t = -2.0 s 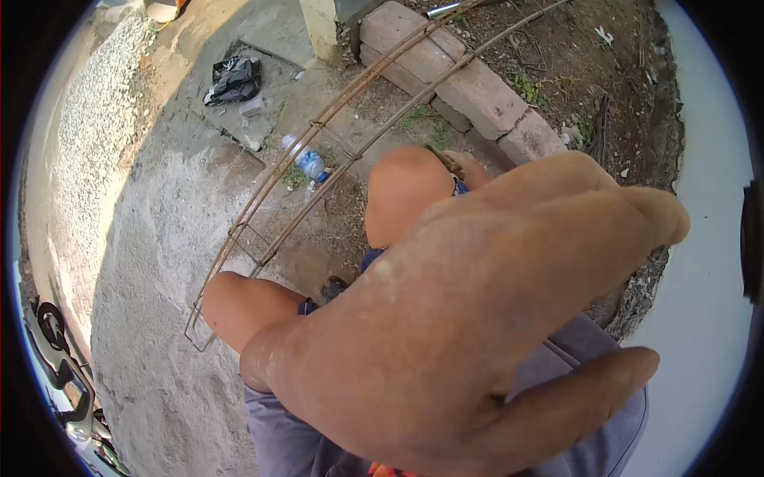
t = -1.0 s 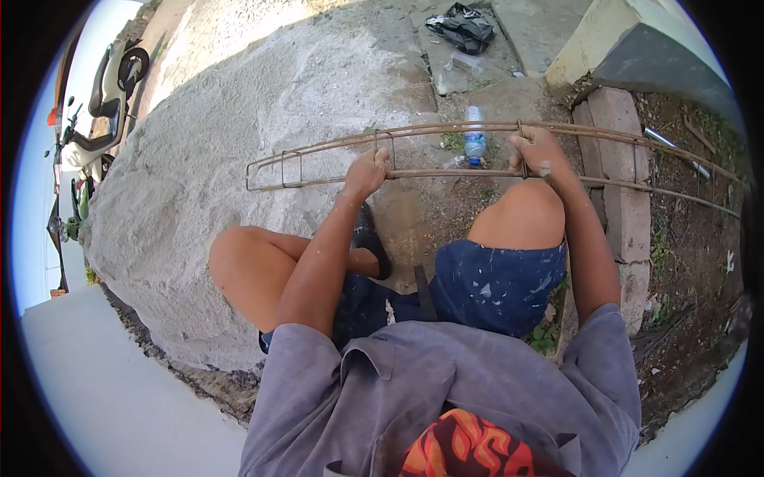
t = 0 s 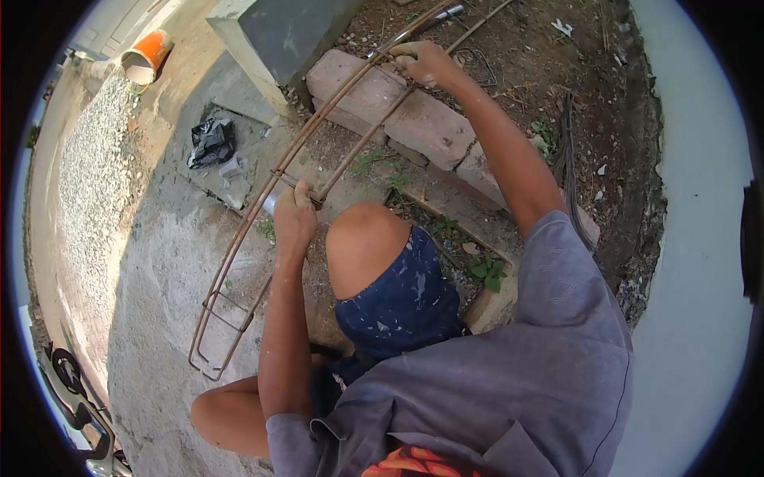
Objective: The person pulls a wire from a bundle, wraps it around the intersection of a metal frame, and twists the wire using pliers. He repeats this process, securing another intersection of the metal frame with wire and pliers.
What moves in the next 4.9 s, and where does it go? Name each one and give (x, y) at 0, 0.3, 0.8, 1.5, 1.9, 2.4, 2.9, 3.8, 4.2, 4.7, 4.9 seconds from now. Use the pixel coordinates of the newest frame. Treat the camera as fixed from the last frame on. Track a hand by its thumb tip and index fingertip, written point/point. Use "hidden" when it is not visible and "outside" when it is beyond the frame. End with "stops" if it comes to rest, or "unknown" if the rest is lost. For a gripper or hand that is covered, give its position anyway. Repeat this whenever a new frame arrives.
rusty rebar frame: (334, 143) (329, 142) (306, 189) stops
bundle of dark tie wires: (568, 169) (568, 169) (562, 146) (417, 183) (409, 177) (447, 162) (540, 168) stops
thin tie wire strand: hidden hidden hidden hidden hidden (237, 146) (145, 255) (146, 237) (142, 255) (159, 264) (162, 261)
left hand: (300, 182)/(305, 192) (294, 185)/(304, 197) (289, 181)/(290, 179) (311, 122)/(297, 108) (305, 127)/(304, 127) (149, 164)/(159, 158) (41, 201)/(47, 185) (136, 269)/(148, 264) (139, 296)/(146, 287) (156, 281)/(164, 278) (159, 279)/(165, 276)
right hand: (399, 60)/(395, 51) (538, 96)/(555, 86) (546, 141)/(558, 113) (445, 204)/(431, 152) (443, 196)/(427, 150) (467, 180)/(449, 141) (513, 102)/(525, 69) (148, 207)/(144, 196) (174, 232)/(159, 232) (182, 241)/(160, 251) (183, 236)/(166, 245)

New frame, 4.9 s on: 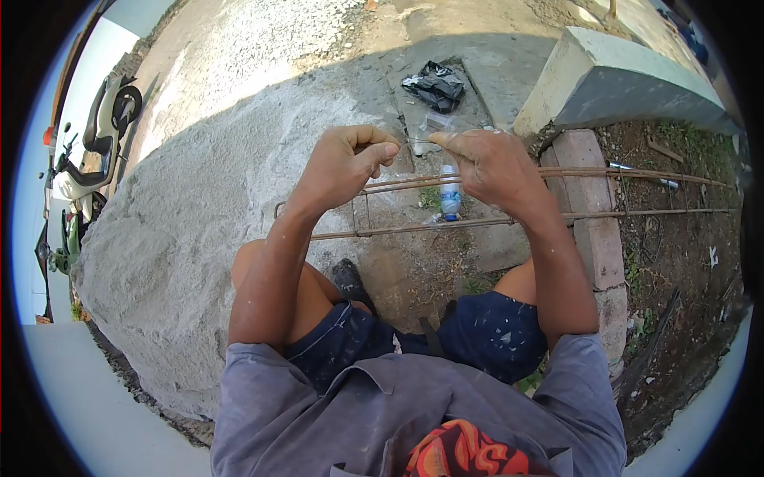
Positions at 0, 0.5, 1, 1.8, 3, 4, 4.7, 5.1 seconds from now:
thin tie wire strand: (414, 142) (416, 145) (418, 133) (306, 114) (304, 104) (297, 171) (269, 155) (307, 128)
left hand: (394, 149)/(392, 152) (403, 149)/(402, 149) (409, 124)/(419, 119) (181, 120)/(196, 107) (169, 129)/(181, 116) (163, 130)/(170, 121) (159, 130)/(173, 119) (262, 101)/(293, 90)
right hand: (462, 153)/(433, 137) (456, 156)/(429, 140) (433, 143)/(423, 135) (450, 149)/(439, 142) (428, 167)/(415, 160) (414, 220)/(414, 226) (411, 188)/(410, 186) (406, 178)/(403, 173)

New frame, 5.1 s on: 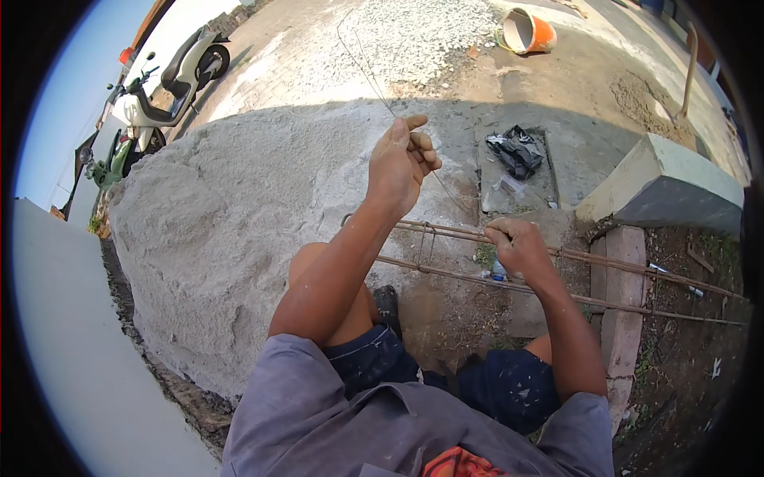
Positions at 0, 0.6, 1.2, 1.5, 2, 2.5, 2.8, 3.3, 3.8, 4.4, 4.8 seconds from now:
rusty rebar frame: (543, 274) (543, 274) (543, 274) (543, 274) (543, 274) (543, 274) (543, 274) (543, 274) (543, 274) (566, 277) (569, 275)
thin tie wire strand: (424, 161) (429, 183) (456, 179) (457, 181) (432, 161) (432, 182) (434, 161) (420, 193) (567, 242) (603, 339) (574, 312)
left hand: (395, 121)/(422, 122) (396, 104)/(416, 110) (402, 102)/(418, 108) (402, 107)/(418, 111) (314, 95)/(332, 90) (323, 98)/(327, 99) (307, 100)/(311, 100) (347, 98)/(349, 109) (526, 95)/(548, 124) (570, 289)/(553, 289) (576, 291)/(553, 295)
right hand: (491, 234)/(488, 228) (473, 259)/(464, 264) (511, 219)/(509, 227) (534, 211)/(520, 228) (520, 220)/(508, 226) (516, 237)/(512, 247) (544, 221)/(527, 229) (488, 255)/(491, 212) (559, 226)/(558, 190) (614, 354)/(613, 342) (572, 332)/(574, 319)

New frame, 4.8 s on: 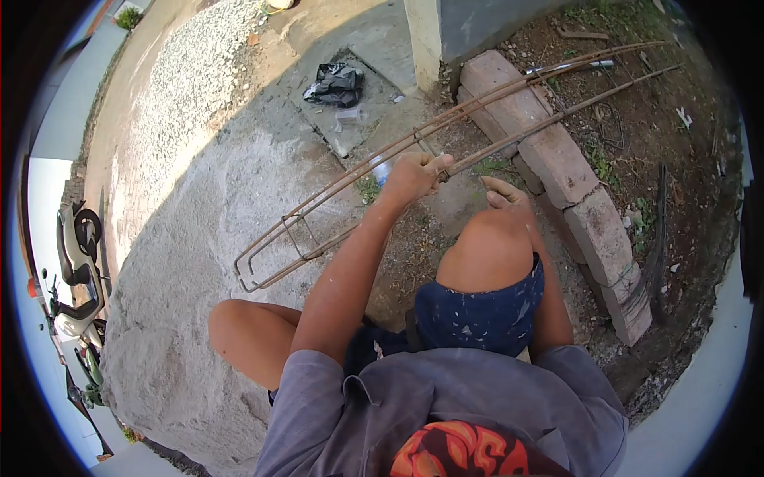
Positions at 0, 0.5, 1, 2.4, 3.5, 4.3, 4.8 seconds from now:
thin tie wire strand: (475, 178) (449, 174) (440, 177) (435, 188) (444, 179) (455, 191) (458, 182)
left hand: (452, 160)/(435, 182) (439, 144)/(430, 143) (425, 147)/(420, 155) (428, 222)/(416, 208) (442, 185)/(438, 176) (461, 201)/(471, 198) (452, 189)/(455, 203)
right hand: (489, 198)/(483, 184) (457, 179)/(451, 178) (441, 182)/(441, 179) (441, 181)/(446, 181) (447, 180)/(449, 180) (451, 187)/(459, 184) (459, 192)/(462, 188)

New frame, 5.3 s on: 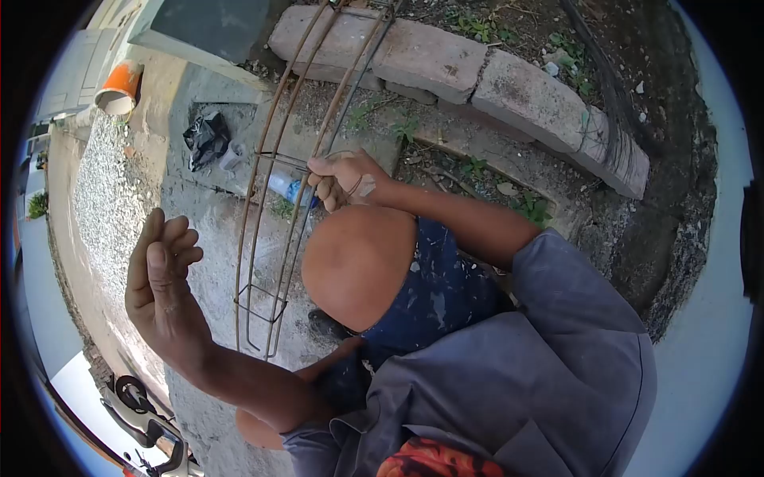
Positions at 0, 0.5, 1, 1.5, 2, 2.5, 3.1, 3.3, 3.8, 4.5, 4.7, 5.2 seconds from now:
rusty rebar frame: (289, 161) (282, 159) (274, 171) stops
thin tie wire strand: (310, 171) (309, 170) (302, 178) stops
metal pliers: (451, 181) (442, 183) (429, 194) (384, 234) (345, 188) (352, 171) (350, 184) (360, 153) (348, 167) (368, 155) (351, 203) (334, 169)
left hand: (151, 257)/(156, 217) (297, 172)/(310, 185) (293, 165)/(308, 186) (290, 168)/(304, 191) (288, 171)/(303, 194) (290, 165)/(303, 188) (292, 164)/(304, 184) (290, 164)/(304, 186) stops
right hand: (311, 162)/(316, 184) (449, 199)/(452, 167) (468, 209)/(469, 180) (380, 312)/(366, 202) (360, 219)/(346, 170) (360, 200)/(354, 154) (373, 220)/(365, 182) (393, 175)/(386, 147) (396, 181)/(345, 146) (393, 194)/(381, 165) (359, 236)/(369, 228) (381, 175)/(327, 151)

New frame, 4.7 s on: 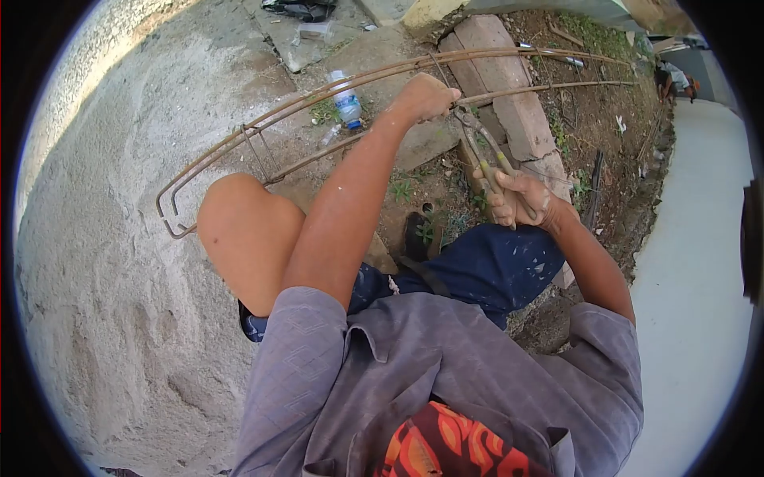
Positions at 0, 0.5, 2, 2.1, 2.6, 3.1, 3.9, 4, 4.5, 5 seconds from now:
thin tie wire strand: (456, 106) (456, 107) hidden hidden (444, 119) (462, 100) (429, 55) (431, 56) (436, 60) (434, 53)
metal pliers: (485, 153) (506, 130) (454, 197) (430, 193) (374, 177) stops
left hand: (462, 92)/(444, 111) (459, 94)/(441, 112) (424, 113)/(405, 121) (431, 111)/(413, 121) (454, 81)/(453, 86) (429, 65)/(428, 80) (424, 35)/(417, 46) (426, 44)/(420, 50) (431, 70)/(430, 61) (427, 57)/(419, 46)
right hand: (502, 174)/(481, 176) (547, 160)/(550, 128) (453, 221)/(448, 208) (431, 216)/(430, 201) (453, 146)/(445, 133) (489, 130)/(484, 112) (453, 70)/(440, 60) (451, 68)/(437, 59) (452, 68)/(439, 62) (452, 64)/(437, 56)

